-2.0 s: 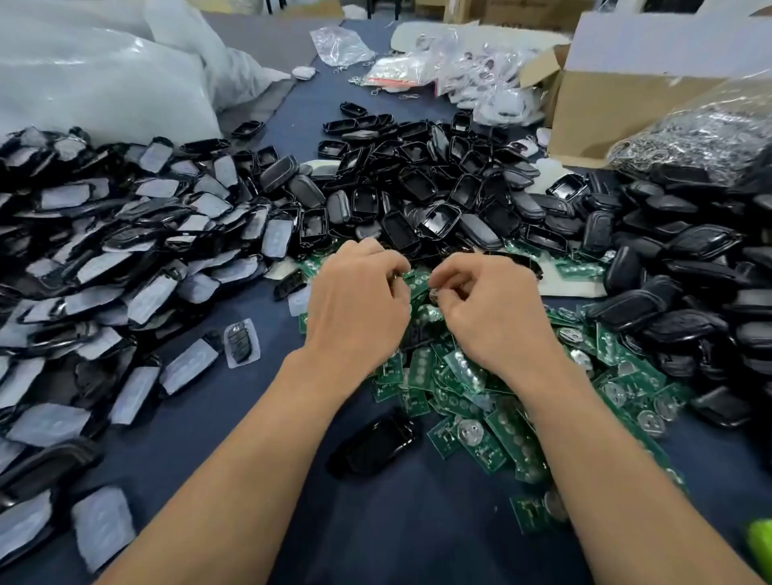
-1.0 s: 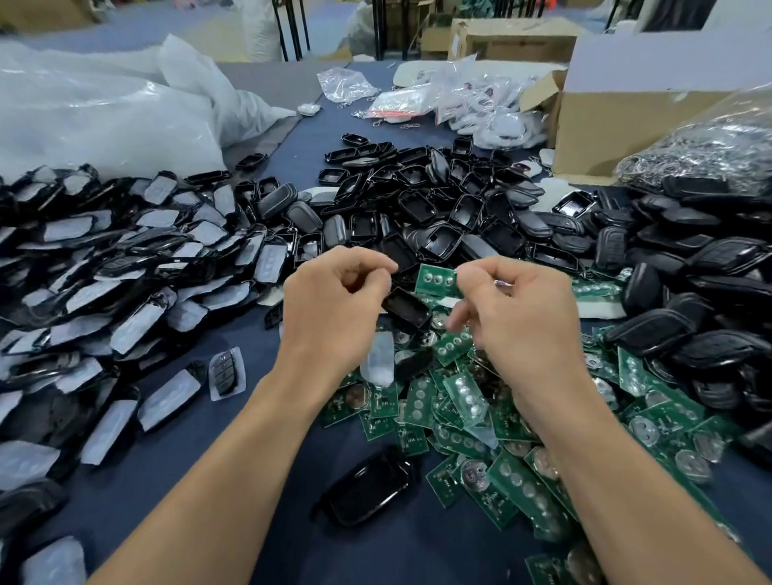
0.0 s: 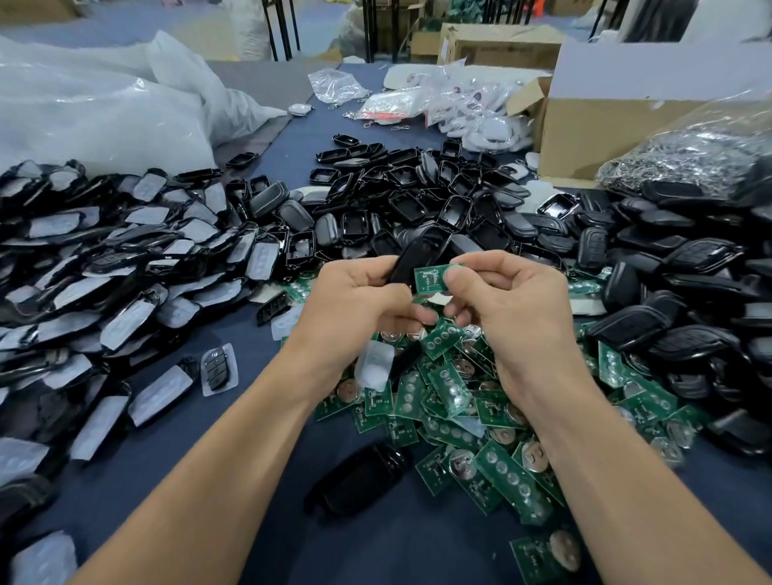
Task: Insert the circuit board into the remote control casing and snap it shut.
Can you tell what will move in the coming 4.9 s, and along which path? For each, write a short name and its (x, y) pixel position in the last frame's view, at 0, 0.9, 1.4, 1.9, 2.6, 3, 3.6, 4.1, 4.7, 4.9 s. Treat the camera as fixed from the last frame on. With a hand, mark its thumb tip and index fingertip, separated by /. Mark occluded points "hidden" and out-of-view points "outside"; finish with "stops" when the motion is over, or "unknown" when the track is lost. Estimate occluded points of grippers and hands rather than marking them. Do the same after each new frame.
black remote casing shell: (413, 262) (429, 264) (420, 265) (421, 275) (421, 277) (427, 283) (420, 283) (410, 288) (418, 293) (409, 289)
green circuit board: (435, 280) (472, 256) (425, 280) (424, 286) (422, 285) (429, 292) (421, 290) (414, 293) (420, 298) (411, 294)
left hand: (405, 293)/(430, 278) (405, 277)/(411, 254) (398, 279)/(421, 260) (399, 288)/(422, 271) (412, 291)/(427, 281) (420, 297)/(432, 277) (412, 291)/(421, 273) (412, 308)/(417, 283) (408, 302)/(429, 288) (400, 301)/(421, 279)
right hand: (444, 277)/(447, 271) (483, 236)/(475, 257) (432, 275)/(435, 277) (433, 276)/(435, 280) (434, 273)/(433, 278) (442, 283)/(441, 282) (432, 280)/(433, 282) (430, 276)/(435, 294) (420, 305)/(433, 307) (415, 298)/(409, 286)

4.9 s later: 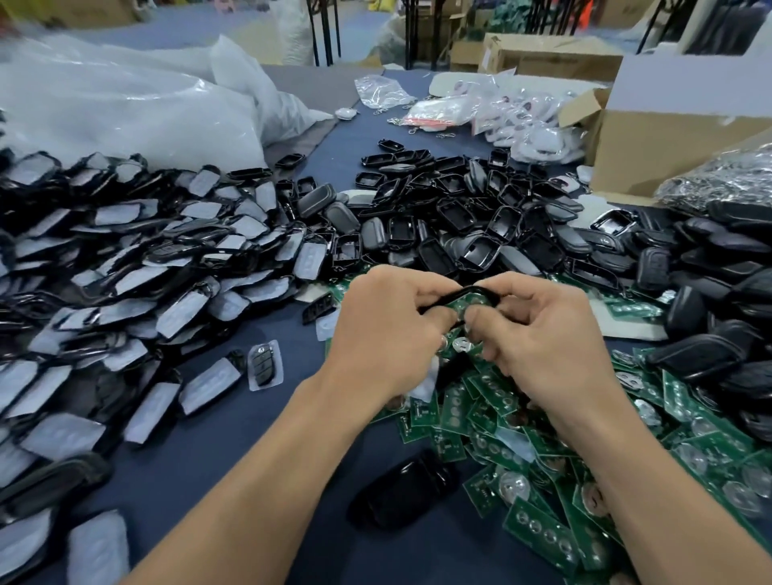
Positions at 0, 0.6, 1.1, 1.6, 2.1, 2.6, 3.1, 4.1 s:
black remote casing shell: (461, 300) (223, 203) (220, 204) (349, 227) (427, 264) (427, 259) (431, 265) (425, 272)
green circuit board: (463, 305) (222, 196) (219, 199) (349, 223) (429, 259) (428, 254) (434, 261) (427, 268)
black remote cover with grey button pad: hidden hidden hidden (398, 308) (443, 293) (445, 280) (462, 279) (472, 266)
left hand: (450, 311)/(475, 291) (243, 217)/(223, 205) (237, 217)/(223, 200) (348, 237)/(337, 220) (433, 290)/(438, 274) (435, 276)/(442, 259) (438, 279)/(449, 259) (422, 277)/(452, 272)
right hand: (466, 310)/(463, 297) (293, 288)/(280, 290) (291, 290)/(284, 291) (433, 304)/(409, 289) (481, 284)/(456, 268) (447, 289)/(453, 246) (451, 290)/(462, 256) (449, 287)/(467, 246)

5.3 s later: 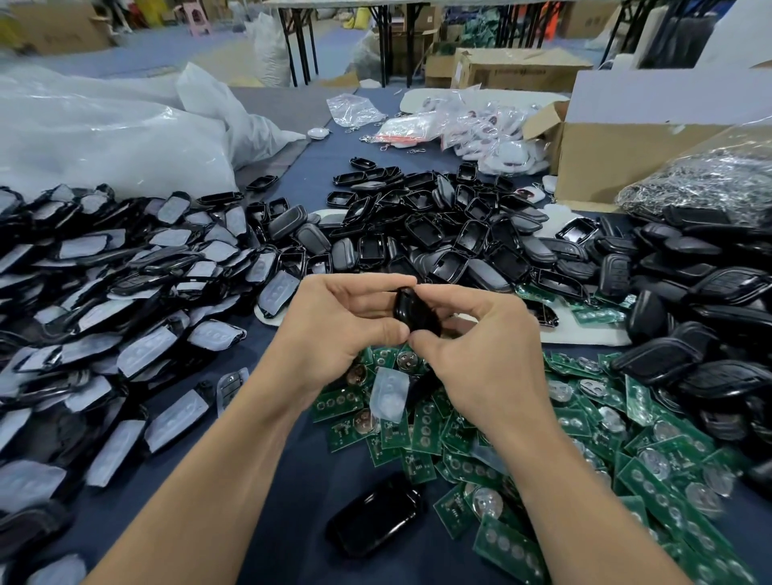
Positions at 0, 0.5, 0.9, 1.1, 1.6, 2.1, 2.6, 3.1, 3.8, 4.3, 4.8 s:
black remote casing shell: (413, 311) (417, 302) (411, 307) (413, 308) (430, 311) (428, 304) (430, 303) (428, 298) (415, 299) (416, 287) (417, 314)
black remote cover with grey button pad: (422, 314) (426, 303) (421, 308) (421, 309) (430, 305) (430, 300) (432, 299) (431, 294) (420, 296) (418, 283) (417, 310)
left hand: (405, 336)/(415, 282) (420, 328)/(416, 282) (419, 337)/(413, 292) (421, 328)/(414, 283) (403, 293)/(414, 286) (415, 293)/(426, 272) (418, 299)/(420, 274) (422, 297)/(415, 269) (407, 272)/(434, 279) (431, 293)/(435, 259) (431, 308)/(444, 269)
right hand: (406, 334)/(409, 287) (415, 329)/(416, 281) (412, 341)/(410, 288) (407, 338)/(408, 289) (418, 317)/(414, 278) (428, 315)/(427, 286) (423, 312)/(426, 281) (421, 307)/(426, 283) (411, 305)/(407, 288) (425, 303)/(420, 281) (432, 313)/(427, 295)

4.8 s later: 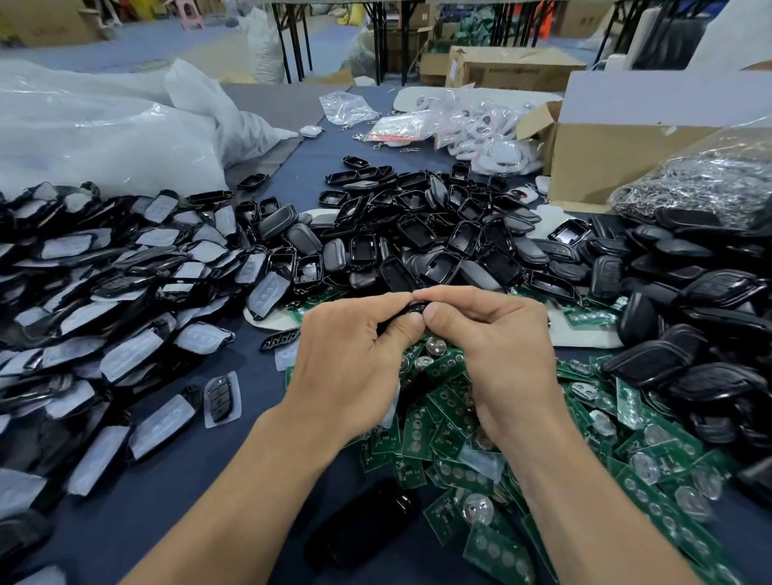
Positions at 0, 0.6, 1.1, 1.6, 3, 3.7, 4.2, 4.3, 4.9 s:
black remote casing shell: (407, 314) (406, 296) (397, 307) (404, 290) (417, 294) (416, 286) (429, 286) (431, 285) (415, 305)
black remote cover with grey button pad: (407, 310) (406, 293) (397, 303) (404, 286) (420, 293) (418, 283) (429, 281) (431, 281) (418, 301)
left hand: (421, 308)/(433, 269) (427, 301)/(435, 279) (418, 294)/(425, 305) (420, 296)/(406, 254) (407, 282)/(410, 252) (402, 291)/(400, 265) (405, 292)/(415, 281) (412, 294)/(412, 282) (408, 298)/(407, 282)
right hand: (422, 313)/(417, 295) (425, 306)/(428, 280) (417, 312)/(432, 312) (425, 297)/(433, 293) (410, 330)/(422, 297) (427, 306)/(425, 286) (426, 301)/(432, 272) (429, 300)/(430, 271) (414, 303)/(415, 286)

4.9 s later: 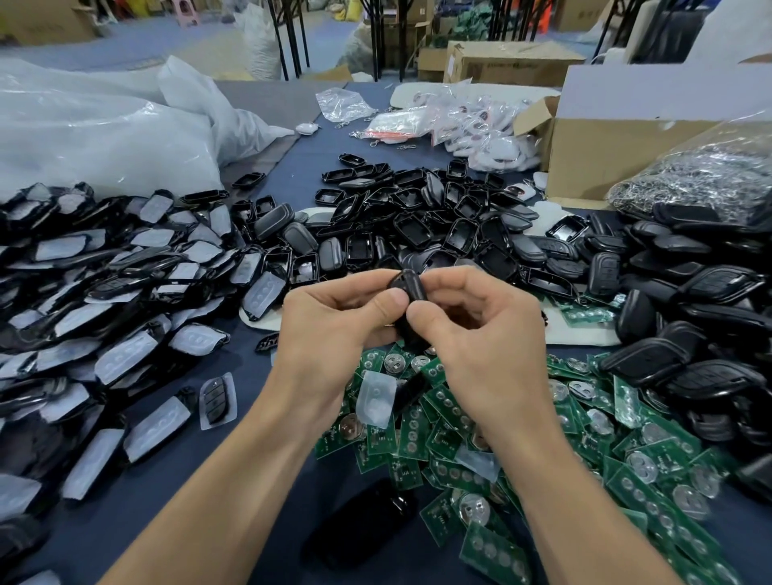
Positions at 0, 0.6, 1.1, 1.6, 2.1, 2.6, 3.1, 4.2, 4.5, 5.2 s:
black remote casing shell: (409, 304) (424, 303) (434, 317) (418, 288) (412, 299) (407, 301) (430, 291) (474, 294) (425, 310) hidden
black remote cover with grey button pad: (413, 300) (426, 299) (435, 314) (419, 285) (414, 296) (407, 297) (430, 286) (474, 290) (426, 307) hidden
left hand: (402, 298)/(402, 281) (404, 290)/(408, 273) (413, 310)/(424, 297) (402, 289)/(411, 266) (398, 289)/(416, 295) (342, 251)/(398, 270) (408, 311)/(423, 266) (389, 303)/(410, 299) (405, 301)/(428, 262) (229, 235)/(252, 226)
right hand: (408, 303)/(409, 285) (411, 308)/(413, 285) (417, 315)/(416, 295) (415, 296)/(407, 286) (394, 327)/(390, 328) (401, 317)/(394, 309) (420, 315)/(410, 289) (478, 299)/(489, 292) (420, 301)/(422, 329) (360, 336)/(335, 330)

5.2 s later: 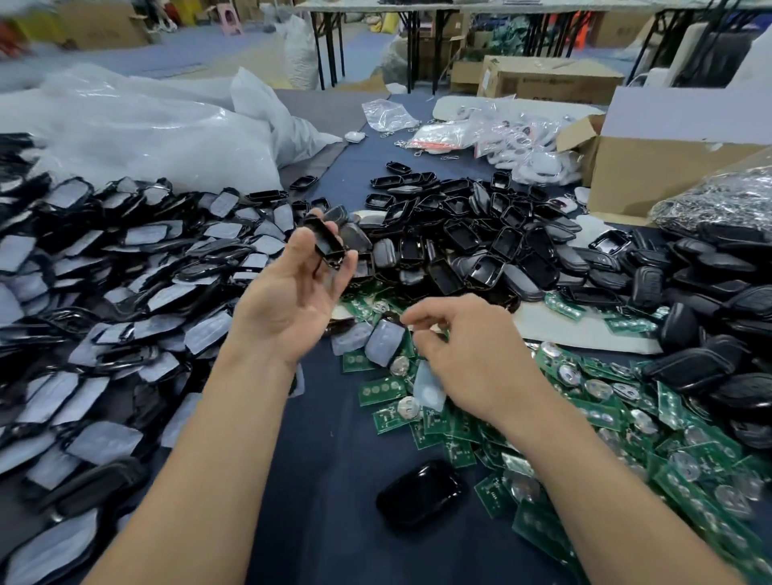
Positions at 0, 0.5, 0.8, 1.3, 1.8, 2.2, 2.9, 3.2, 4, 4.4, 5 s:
black remote casing shell: (323, 240) (265, 228) (263, 227) (292, 234) (362, 273) (387, 285) (439, 313) (450, 324) (456, 328) (460, 326) (464, 323)
black remote cover with grey button pad: (327, 286) (327, 286) (327, 285) (353, 297) (449, 322) (474, 324) (474, 324) hidden hidden hidden hidden
green circuit board: hidden hidden hidden hidden hidden hidden (512, 319) (484, 310) (466, 334) (467, 328) (468, 321)
left hand: (312, 231)/(330, 224) (253, 221)/(269, 203) (249, 219)/(266, 200) (281, 222)/(302, 201) (352, 262)/(376, 243) (377, 274)/(401, 254) (433, 306)/(453, 279) (445, 317)/(479, 296) (447, 343)/(487, 292) (440, 357)/(484, 283) (448, 345)/(476, 289)
right hand: (420, 329)/(397, 321) (344, 334)/(334, 332) (337, 262)/(337, 255) (377, 301)/(371, 287) (459, 327)/(453, 306) (482, 323)/(486, 324) (498, 313)/(513, 313) (485, 317)/(478, 310) (471, 320)/(475, 322) (474, 315)/(478, 319) (461, 308)/(485, 273)

